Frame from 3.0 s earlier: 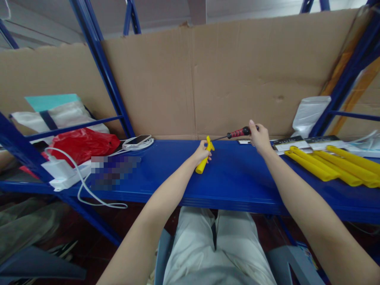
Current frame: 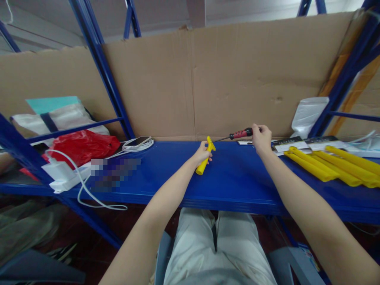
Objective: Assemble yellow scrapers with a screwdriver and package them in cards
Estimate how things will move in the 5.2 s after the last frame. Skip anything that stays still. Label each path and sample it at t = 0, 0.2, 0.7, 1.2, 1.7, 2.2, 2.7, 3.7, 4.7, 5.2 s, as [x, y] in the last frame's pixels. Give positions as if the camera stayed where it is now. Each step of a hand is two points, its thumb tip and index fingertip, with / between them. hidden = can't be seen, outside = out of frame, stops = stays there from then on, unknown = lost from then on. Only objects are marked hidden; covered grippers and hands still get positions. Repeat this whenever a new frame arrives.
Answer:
yellow scraper: [205, 158] [206, 157] [209, 154] [213, 155] [213, 155] [211, 154] [210, 155] [213, 154] [211, 152] [208, 153]
red and black screwdriver: [240, 135] [243, 139] [220, 152] [220, 156] stops
left hand: [213, 154]/[210, 143] [211, 155]/[209, 142] [214, 155]/[216, 139] [217, 158]/[222, 141] [217, 158]/[223, 141] [216, 155]/[219, 138] [215, 155]/[215, 140] [222, 152]/[222, 139] [218, 147]/[216, 136] [216, 148]/[211, 137]
right hand: [253, 123]/[252, 129] [252, 123]/[253, 129] [225, 147]/[228, 151] [225, 143]/[224, 143] [225, 143]/[225, 143] [226, 143]/[226, 144] [257, 146]/[255, 148] [235, 136]/[223, 138] [244, 136]/[229, 139] [262, 138]/[249, 139]

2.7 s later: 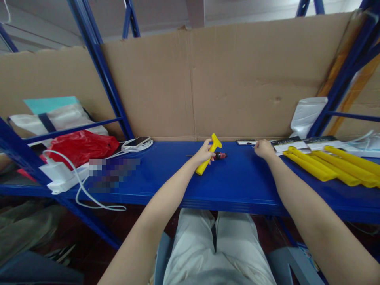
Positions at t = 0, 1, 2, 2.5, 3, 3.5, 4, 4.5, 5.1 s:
yellow scraper: [209, 155] [213, 154] [210, 152] [208, 153] [207, 153] [208, 153] [216, 146] [221, 147] [222, 149]
left hand: [215, 155]/[215, 140] [221, 152]/[221, 139] [217, 148]/[216, 136] [215, 148]/[210, 137] [214, 149]/[211, 136] [214, 149]/[210, 133] [212, 156]/[224, 139] [211, 158]/[226, 145] [210, 157]/[224, 149]
right hand: [257, 146]/[255, 147] [234, 136]/[222, 138] [244, 136]/[228, 139] [261, 138]/[248, 139] [261, 140]/[257, 142] [260, 139]/[255, 143] [259, 141]/[255, 145] [254, 147]/[248, 147] [235, 143]/[235, 148]

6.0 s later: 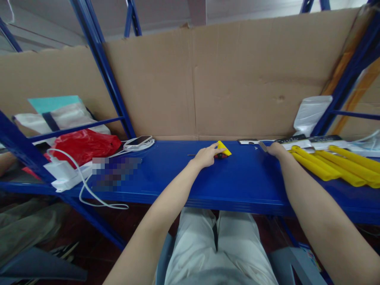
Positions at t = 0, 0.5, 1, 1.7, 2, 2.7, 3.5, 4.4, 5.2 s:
yellow scraper: [221, 149] [222, 149] [223, 149] [224, 150] [225, 151] [223, 151] [223, 151] [222, 149] [232, 140]
left hand: [211, 157]/[225, 149] [211, 157]/[226, 149] [211, 158]/[226, 150] [212, 158]/[227, 149] [213, 158]/[227, 147] [214, 159]/[225, 144] [213, 158]/[225, 144] [214, 156]/[224, 141] [223, 155]/[228, 138]

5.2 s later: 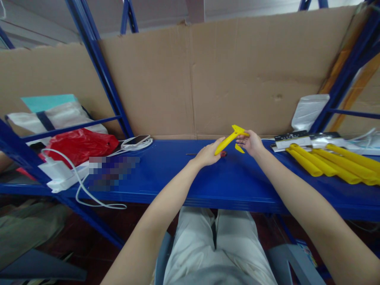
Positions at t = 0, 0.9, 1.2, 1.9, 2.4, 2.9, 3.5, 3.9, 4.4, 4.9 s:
yellow scraper: [230, 139] [224, 136] [226, 137] [229, 144] [233, 144] [235, 146] [231, 146] stops
yellow scraper: [313, 159] [313, 159] [313, 159] [313, 159] [313, 159] [313, 159] [313, 159] [298, 152] [278, 143] [259, 134]
black and white packaging card: [293, 139] [293, 139] [293, 139] [293, 139] [293, 139] [293, 139] [293, 139] [292, 138] [292, 136] [242, 117]
left hand: [221, 154]/[226, 137] [230, 146]/[231, 137] [232, 141]/[231, 137] [235, 151]/[235, 146] [236, 153]/[237, 146] [237, 153]/[237, 148] [214, 145]/[216, 137] [214, 149]/[217, 142] [214, 149]/[219, 142] [216, 142]/[212, 131]
right hand: [243, 132]/[238, 135] [245, 124]/[232, 132] [254, 127]/[245, 133] [253, 130]/[247, 134] [244, 143]/[241, 148] [242, 149]/[242, 155] [247, 142]/[243, 144] [279, 136]/[283, 135] [294, 147]/[300, 145] [248, 124]/[251, 121]

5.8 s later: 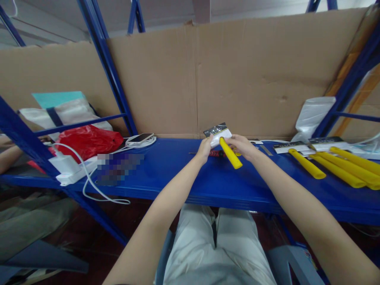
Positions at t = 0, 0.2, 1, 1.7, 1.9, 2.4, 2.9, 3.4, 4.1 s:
red and black screwdriver: [215, 154] [215, 154] [215, 154] [215, 154] [215, 154] [215, 154] [217, 151] [233, 137] [237, 135]
yellow scraper: [229, 151] [221, 146] [202, 144] [204, 148] [204, 148] [204, 150] [202, 151] [202, 152] [201, 153]
black and white packaging card: [217, 135] [215, 136] [250, 138] [249, 140] [252, 141] [252, 141] [252, 141] hidden hidden
left hand: [214, 131]/[219, 135] [205, 129]/[212, 131] [202, 140]/[198, 135] [207, 143]/[205, 138] [207, 142]/[207, 138] [211, 142]/[212, 142] [208, 143]/[210, 142] stops
right hand: [223, 140]/[224, 137] [225, 138]/[228, 140] [258, 136]/[257, 134] [258, 140]/[259, 136] [256, 138]/[256, 134] [228, 148]/[228, 148] [225, 153]/[226, 151] [241, 131]/[245, 133] [246, 125]/[250, 131]

